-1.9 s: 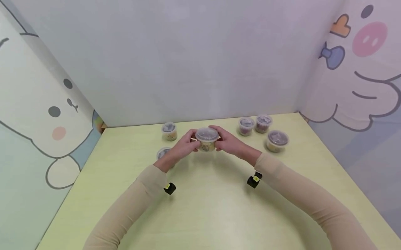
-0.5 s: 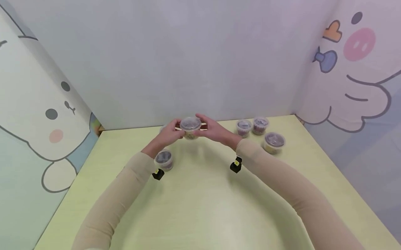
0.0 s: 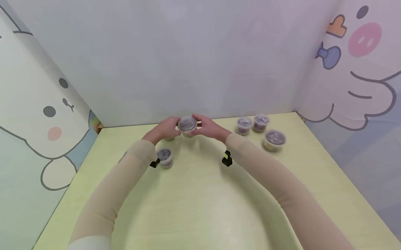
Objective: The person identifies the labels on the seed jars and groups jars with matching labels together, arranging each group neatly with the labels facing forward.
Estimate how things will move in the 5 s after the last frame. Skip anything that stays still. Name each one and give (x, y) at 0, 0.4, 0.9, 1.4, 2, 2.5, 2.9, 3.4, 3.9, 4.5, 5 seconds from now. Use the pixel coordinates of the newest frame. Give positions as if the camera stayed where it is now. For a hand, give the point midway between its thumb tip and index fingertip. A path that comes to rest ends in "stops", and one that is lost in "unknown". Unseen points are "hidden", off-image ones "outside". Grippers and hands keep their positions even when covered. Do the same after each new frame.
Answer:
left hand: (181, 129) (178, 127) (178, 127) (178, 128) (178, 129) (177, 129) (177, 129) (179, 128) (202, 123) (237, 119) (242, 116)
right hand: (190, 123) (188, 126) (186, 127) (187, 126) (187, 124) (187, 124) (187, 123) (191, 122) (222, 121) (251, 127) (253, 124)

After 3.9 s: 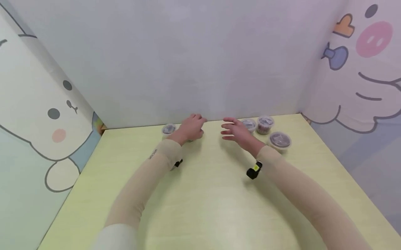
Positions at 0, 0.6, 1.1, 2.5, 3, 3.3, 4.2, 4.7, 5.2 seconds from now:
small seed jar with purple label: (249, 125) (249, 125) (249, 124) (241, 128) (224, 135) (212, 144) (209, 151) stops
left hand: (204, 124) (240, 121) (245, 118) (240, 124) (221, 132) (209, 141) (207, 147) stops
right hand: (225, 123) (254, 130) (256, 126) (250, 126) (233, 131) (221, 138) (217, 144) stops

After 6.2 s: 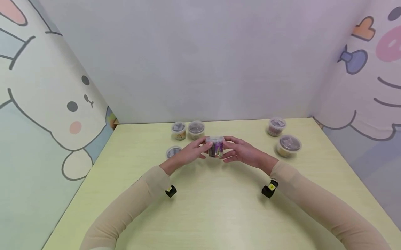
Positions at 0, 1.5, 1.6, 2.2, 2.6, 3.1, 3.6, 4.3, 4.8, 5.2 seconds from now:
small seed jar with purple label: (216, 147) (215, 147) (215, 147) (215, 147) (212, 146) (208, 147) (206, 149) (200, 151) (199, 152) (197, 153)
left hand: (211, 140) (210, 139) (210, 139) (209, 139) (205, 139) (202, 140) (200, 141) (196, 145) (197, 148) (196, 151)
right hand: (223, 141) (219, 141) (220, 141) (217, 142) (219, 139) (214, 141) (210, 145) (203, 150) (201, 150) (199, 152)

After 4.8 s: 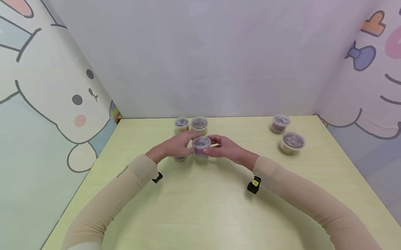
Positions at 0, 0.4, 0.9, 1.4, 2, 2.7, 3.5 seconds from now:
left hand: (200, 143) (199, 146) (196, 147) (197, 148) (196, 150) (196, 150) (218, 145)
right hand: (204, 145) (202, 148) (201, 147) (200, 146) (200, 146) (201, 145) (241, 147)

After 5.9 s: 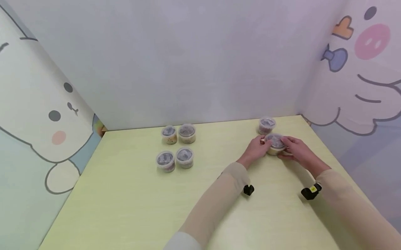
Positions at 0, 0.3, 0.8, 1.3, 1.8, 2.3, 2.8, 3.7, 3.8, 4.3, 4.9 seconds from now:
wide seed jar with yellow label: (275, 144) (273, 144) (271, 144) (255, 139) (232, 139) (224, 141) (220, 141) stops
left hand: (272, 140) (272, 141) (269, 140) (250, 132) (226, 134) (218, 139) (214, 138) (215, 141) stops
right hand: (284, 139) (281, 136) (279, 137) (263, 130) (239, 130) (231, 131) (227, 129) (225, 140) stops

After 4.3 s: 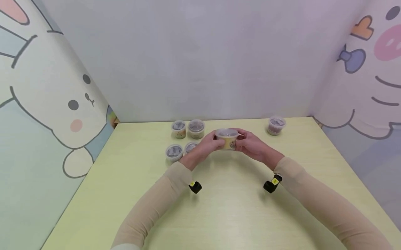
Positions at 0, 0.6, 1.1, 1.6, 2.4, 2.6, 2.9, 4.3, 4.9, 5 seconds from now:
wide seed jar with yellow label: (227, 139) (227, 139) (225, 138) (225, 139) (222, 138) (221, 136) (219, 132) (216, 125) stops
left hand: (225, 139) (223, 140) (222, 138) (221, 138) (218, 136) (216, 133) (215, 129) (210, 124) (212, 128) (212, 128)
right hand: (233, 139) (233, 139) (232, 137) (232, 137) (230, 136) (227, 133) (225, 129) (218, 122) stops

